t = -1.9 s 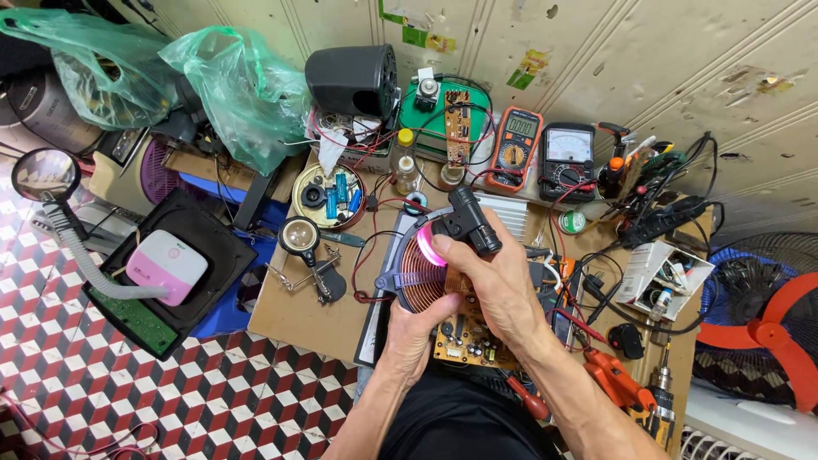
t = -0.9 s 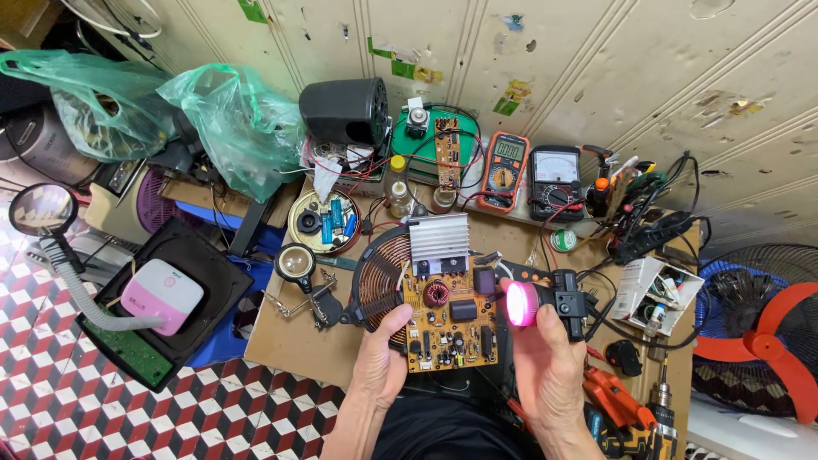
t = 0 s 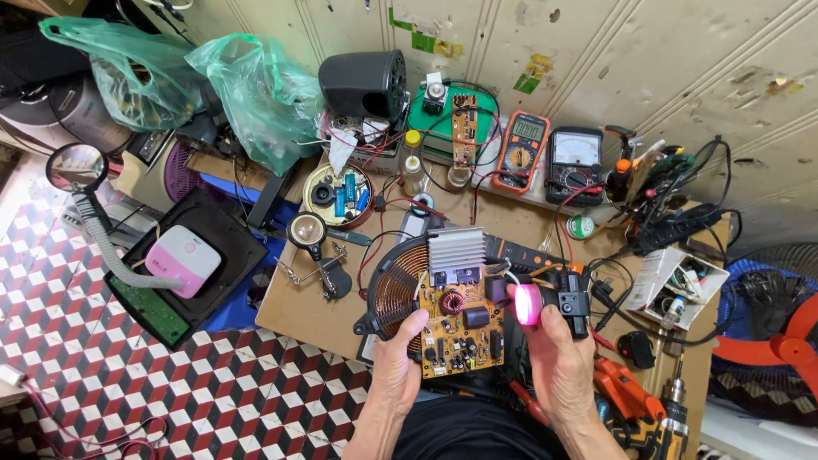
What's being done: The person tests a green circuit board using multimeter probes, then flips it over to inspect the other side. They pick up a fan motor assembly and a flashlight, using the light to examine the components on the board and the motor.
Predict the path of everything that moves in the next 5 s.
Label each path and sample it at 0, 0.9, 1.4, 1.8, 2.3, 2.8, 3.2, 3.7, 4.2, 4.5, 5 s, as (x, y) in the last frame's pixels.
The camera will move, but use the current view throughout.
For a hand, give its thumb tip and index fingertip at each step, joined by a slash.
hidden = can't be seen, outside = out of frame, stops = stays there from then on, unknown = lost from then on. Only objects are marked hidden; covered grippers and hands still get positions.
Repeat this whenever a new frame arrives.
circuit board with silver heatsink: (461, 317) (475, 349) (477, 351) (481, 348) (483, 350) (481, 349) (481, 347) (481, 346) (479, 346) (476, 340) (474, 333)
round copper coil in black frame: (419, 289) (436, 323) (438, 325) (445, 320) (446, 325) (445, 326) (442, 323) (442, 321) (440, 322) (435, 317) (430, 309)
black flashlight with pink rim: (555, 303) (575, 347) (571, 345) (574, 341) (573, 340) (569, 337) (565, 336) (562, 334) (561, 337) (559, 340) (557, 346)
left hand: (422, 314)/(420, 292) (434, 346)/(437, 325) (437, 343)/(441, 327) (440, 340)/(447, 327) (442, 340)/(450, 328) (441, 339)/(453, 329) (440, 337)/(453, 328) (441, 339)/(449, 328) (439, 340)/(448, 326) (434, 335)/(446, 327) (432, 330)/(444, 322)
right hand: (549, 307)/(542, 279) (570, 356)/(555, 325) (567, 352)/(553, 325) (569, 348)/(556, 323) (567, 346)/(553, 324) (561, 344)/(550, 320) (552, 344)/(549, 320) (549, 343)/(547, 322) (548, 345)/(551, 322) (546, 353)/(551, 328) (541, 360)/(554, 332)

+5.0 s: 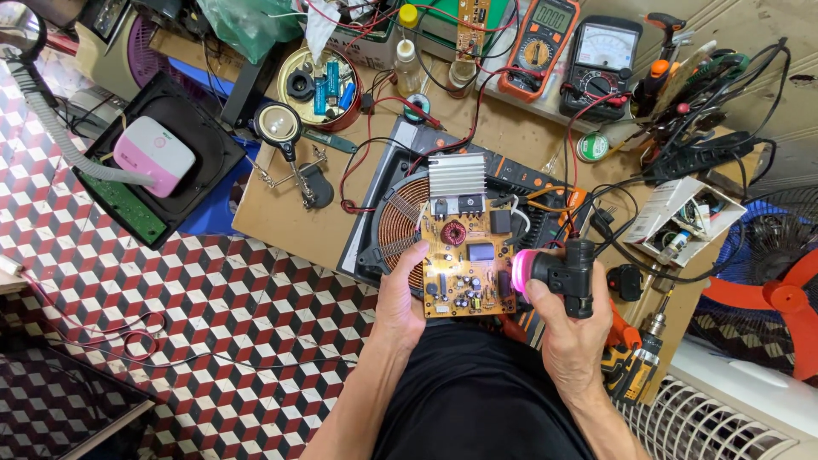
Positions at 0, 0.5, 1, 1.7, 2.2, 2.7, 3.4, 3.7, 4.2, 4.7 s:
circuit board with silver heatsink: (468, 254) (463, 248) (462, 248) (455, 248) (389, 288) (384, 255) (401, 225) stops
round copper coil in black frame: (422, 226) (417, 222) (415, 224) (409, 226) (352, 279) (352, 245) (377, 213) stops
black flashlight with pink rim: (557, 273) (552, 286) (540, 312) (542, 337) (581, 292) (554, 277) (518, 270) (509, 272) (504, 272) (482, 265)
left hand: (421, 248)/(437, 241) (419, 241)/(435, 233) (416, 242)/(431, 232) (409, 244)/(426, 235) (354, 287)/(367, 279) (352, 257)/(362, 252) (371, 223)/(367, 224) (372, 222)/(364, 229) (342, 245)/(334, 244) (292, 142)/(293, 144)
right hand: (536, 287)/(556, 258) (523, 299)/(547, 262) (500, 317)/(536, 283) (496, 341)/(537, 302) (548, 301)/(575, 268) (527, 287)/(544, 260) (494, 288)/(508, 260) (487, 290)/(503, 256) (480, 288)/(497, 255) (459, 277)/(483, 243)

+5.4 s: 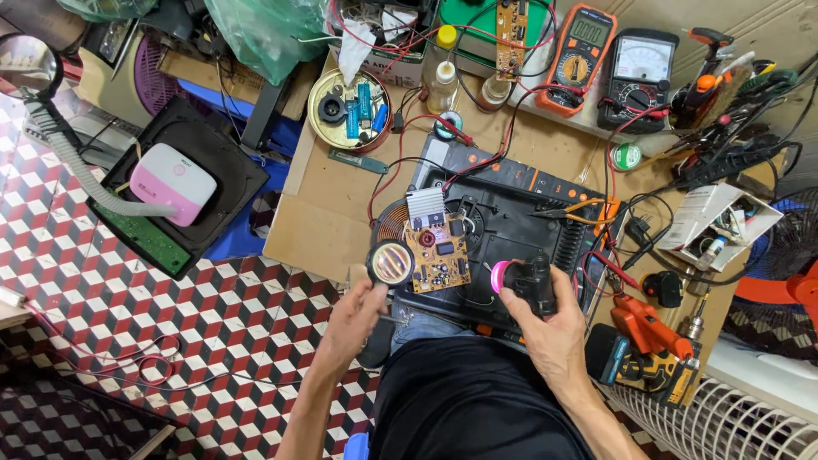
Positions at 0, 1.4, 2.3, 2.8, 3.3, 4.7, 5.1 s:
small magnifier on clip stand: (391, 262) (456, 291) stops
left hand: (381, 288)/(387, 292) (442, 310)/(443, 298) (449, 308)/(448, 293) stops

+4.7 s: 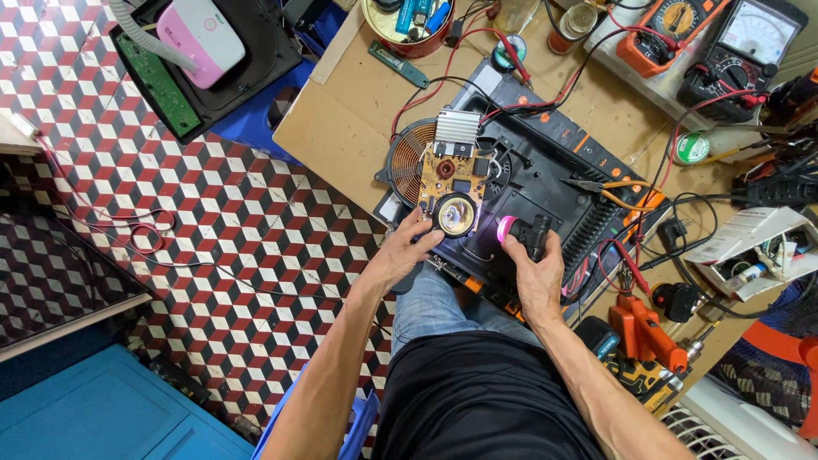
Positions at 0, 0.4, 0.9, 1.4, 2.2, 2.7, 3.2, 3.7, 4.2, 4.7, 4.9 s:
black flashlight with pink rim: (525, 235) (529, 234) (529, 235) (532, 236) (533, 235) (533, 235) (531, 235) (532, 237) (542, 232) (572, 196) (583, 192)
small magnifier on clip stand: (455, 216) (454, 215) (453, 214) (453, 214) (454, 215) (453, 215) (453, 214) (454, 214) (442, 223) (345, 90) (342, 50)
left hand: (438, 232)/(440, 224) (438, 232)/(441, 223) (436, 233)/(438, 223) (436, 233)/(440, 226) (436, 233)/(436, 224) (437, 231)/(437, 223) (437, 230)/(439, 223) (438, 231)/(440, 223) (422, 241)/(426, 234) (345, 119)/(355, 127) (344, 78)/(354, 85)
right hand: (509, 239)/(524, 229) (513, 239)/(525, 231) (514, 238)/(526, 231) (517, 239)/(529, 230) (517, 238)/(529, 230) (519, 237)/(529, 229) (516, 238)/(528, 230) (516, 240)/(528, 232) (532, 234)/(551, 220) (575, 198)/(580, 186) (591, 193)/(598, 182)

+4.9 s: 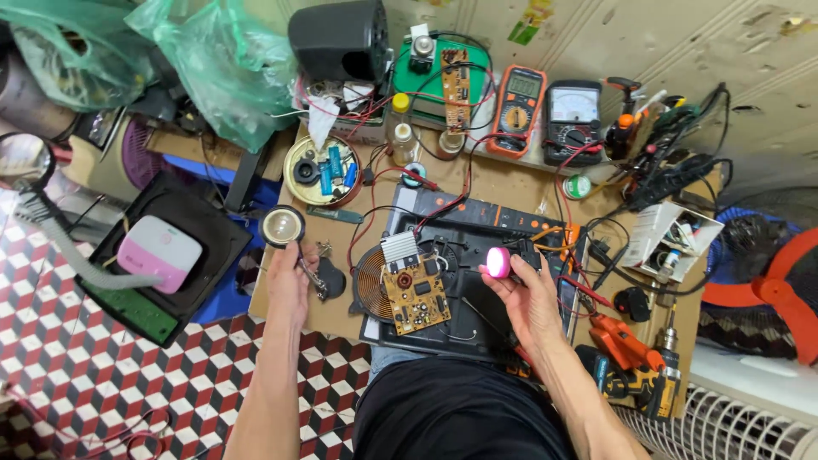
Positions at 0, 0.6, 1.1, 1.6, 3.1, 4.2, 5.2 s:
circuit board with silver heatsink: (414, 290) (414, 290) (414, 290) (420, 297) (454, 291) (470, 309) (543, 303)
round copper coil in black frame: (386, 281) (386, 281) (386, 281) (389, 287) (378, 268) (380, 270) (416, 220)
black flashlight with pink rim: (511, 261) (499, 261) (517, 293) (489, 317) hidden hidden hidden
small magnifier on clip stand: (281, 226) (289, 208) (290, 220) stops
left hand: (290, 245)/(300, 246) (301, 229)/(310, 226) (358, 309)/(361, 311) (393, 307)/(388, 311) (444, 327)/(437, 292) (354, 291)/(357, 290) (376, 257)/(384, 254)
right hand: (517, 260)/(518, 248) (507, 263)/(517, 241) (510, 291)/(539, 276) (478, 310)/(499, 290) (467, 287)/(457, 283) (484, 315)/(472, 305) (542, 314)/(528, 289)

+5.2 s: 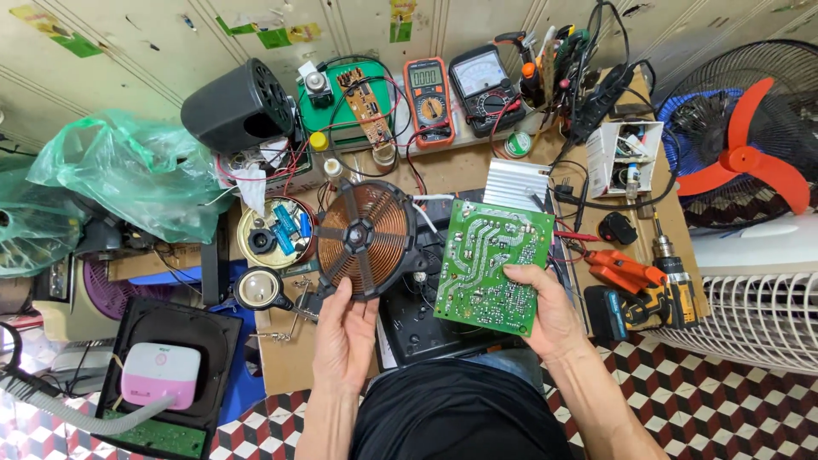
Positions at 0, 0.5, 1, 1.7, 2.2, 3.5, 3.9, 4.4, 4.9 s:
circuit board with silver heatsink: (493, 262) (497, 252) (472, 247) (475, 239) (468, 243) (398, 258) (424, 253) stops
round copper coil in black frame: (362, 238) (372, 214) (366, 217) (371, 211) (365, 215) (318, 235) (335, 226) stops
black flashlight with pink rim: hidden hidden hidden hidden hidden (471, 275) (507, 276) (515, 278) (524, 272)
left hand: (344, 286)/(350, 280) (369, 270)/(374, 257) (370, 270)/(372, 252) (410, 261)/(401, 231) (408, 262)/(406, 237) (347, 270)/(358, 255) (370, 266)/(375, 244) (376, 270)/(380, 247) (373, 269)/(379, 250)
right hand: (511, 270)/(491, 252) (517, 262)/(498, 240) (490, 256)/(474, 236) (484, 253)/(473, 227) (467, 260)/(461, 236) (462, 287)/(478, 264) (523, 275)/(507, 267) (531, 274)/(516, 256) (542, 277)/(527, 248)

